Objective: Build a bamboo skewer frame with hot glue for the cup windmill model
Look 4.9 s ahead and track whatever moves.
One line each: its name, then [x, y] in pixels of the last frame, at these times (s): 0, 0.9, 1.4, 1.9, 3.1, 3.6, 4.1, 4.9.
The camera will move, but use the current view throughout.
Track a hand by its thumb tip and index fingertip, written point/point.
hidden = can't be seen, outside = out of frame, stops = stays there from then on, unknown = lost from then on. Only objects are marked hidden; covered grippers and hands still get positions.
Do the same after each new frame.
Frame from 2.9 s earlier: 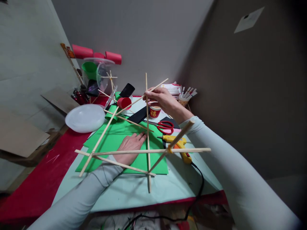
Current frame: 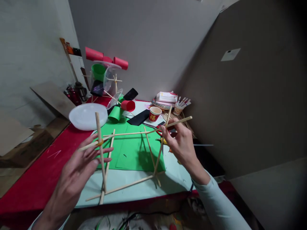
bamboo skewer frame: [132, 157] [127, 156] [129, 156] [128, 156] [127, 156] [125, 156] [124, 160] [128, 150]
right hand: [161, 127]/[164, 130] [145, 133]/[145, 136] [145, 133]/[147, 138] [146, 132]/[148, 122] [141, 132]/[136, 127] [140, 132]/[136, 126] [139, 133]/[136, 132] [140, 132]/[137, 129]

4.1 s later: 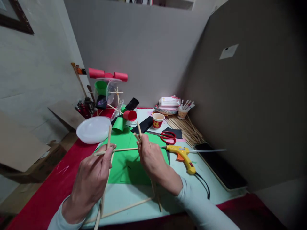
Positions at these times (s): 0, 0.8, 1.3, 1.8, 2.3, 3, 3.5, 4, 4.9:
bamboo skewer frame: [127, 174] [131, 163] [133, 170] [128, 173] [130, 164] [170, 44] [160, 55] [150, 79] [152, 81]
left hand: [109, 153]/[118, 147] [111, 158]/[119, 146] [107, 160]/[112, 138] [110, 167]/[112, 154] [110, 161]/[114, 154] outside/[149, 17] [152, 45]/[150, 53] [145, 75]/[144, 75] [146, 81]/[145, 75]
right hand: [141, 143]/[138, 142] [142, 142]/[139, 138] [148, 147]/[148, 131] [142, 154]/[139, 148] [145, 151]/[140, 142] [211, 14]/outside [173, 47]/[172, 39] [157, 75]/[156, 70] [158, 80]/[159, 76]

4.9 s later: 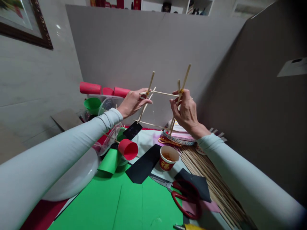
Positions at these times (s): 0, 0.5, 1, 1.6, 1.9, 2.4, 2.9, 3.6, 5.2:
bamboo skewer frame: [162, 102] [167, 95] [156, 113] [149, 119] [148, 122] [146, 130] [145, 132] [147, 132] [141, 135]
left hand: [153, 102]/[153, 93] [155, 97]/[155, 86] unknown
right hand: [172, 101]/[173, 95] [178, 95]/[180, 88] [162, 115]/[162, 107] [155, 120]/[157, 118] [156, 117]/[156, 117] [154, 120]/[155, 123] [152, 122]/[153, 122] [154, 126]/[155, 125] [136, 161]/[138, 155]

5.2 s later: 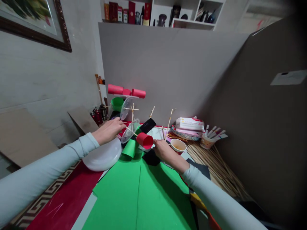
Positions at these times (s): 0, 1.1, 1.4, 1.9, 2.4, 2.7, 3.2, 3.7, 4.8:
windmill rotor with red, green and black paper cups: [138, 138] [139, 135] [140, 131] [147, 122] [177, 88] [176, 92] [168, 98] [170, 102] [165, 107]
left hand: [120, 132]/[126, 131] [125, 123]/[125, 125] [123, 121]/[125, 122] [127, 115]/[128, 117] [139, 92]/[142, 85] [146, 113]/[146, 110] [151, 118]/[148, 114] [153, 122]/[150, 117] [151, 122]/[149, 120]
right hand: [150, 150]/[151, 146] [145, 143]/[146, 141] [148, 139]/[150, 138] [160, 126]/[160, 129] [191, 92]/[189, 96] [188, 94]/[187, 97] [177, 104]/[179, 102] [175, 110]/[177, 108] [169, 112]/[170, 111]

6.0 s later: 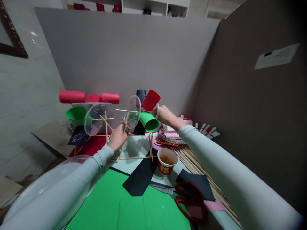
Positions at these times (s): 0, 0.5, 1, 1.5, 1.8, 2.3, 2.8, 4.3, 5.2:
windmill rotor with red, green and black paper cups: [144, 113] [147, 113] [148, 114] [147, 120] [147, 117] [143, 119] [140, 121] stops
left hand: [130, 130]/[127, 125] [131, 127]/[127, 123] [130, 127]/[126, 121] [130, 127]/[126, 124] [130, 127]/[127, 125] [130, 127]/[127, 126] [129, 128]/[126, 126] [128, 141]/[125, 137] [128, 169]/[126, 163]
right hand: [149, 116]/[153, 115] [151, 118]/[153, 117] [153, 118]/[157, 120] [154, 123]/[155, 120] [153, 122]/[154, 119] [153, 122]/[154, 119] [151, 124]/[151, 121] [156, 128]/[152, 117] [151, 143]/[150, 137]

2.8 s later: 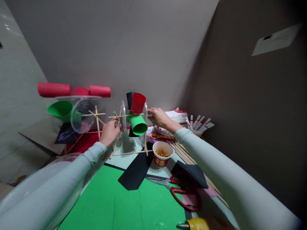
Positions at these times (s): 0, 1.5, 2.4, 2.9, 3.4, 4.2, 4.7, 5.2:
small red printed paper cup: [162, 155] [162, 155] [162, 155] [162, 155] [162, 155] [161, 154] [166, 152] [169, 152]
left hand: [123, 123]/[120, 121] [123, 136]/[119, 133] [123, 164]/[121, 158] [124, 171]/[121, 165] [124, 171]/[121, 165] [132, 168]/[128, 163] [136, 165]/[131, 160] [132, 165]/[128, 160]
right hand: [146, 117]/[146, 114] [151, 122]/[147, 110] [146, 137]/[144, 131] [157, 122]/[146, 105] [164, 143]/[153, 143] [166, 145]/[163, 144] [166, 146]/[168, 144] [179, 140]/[177, 140]

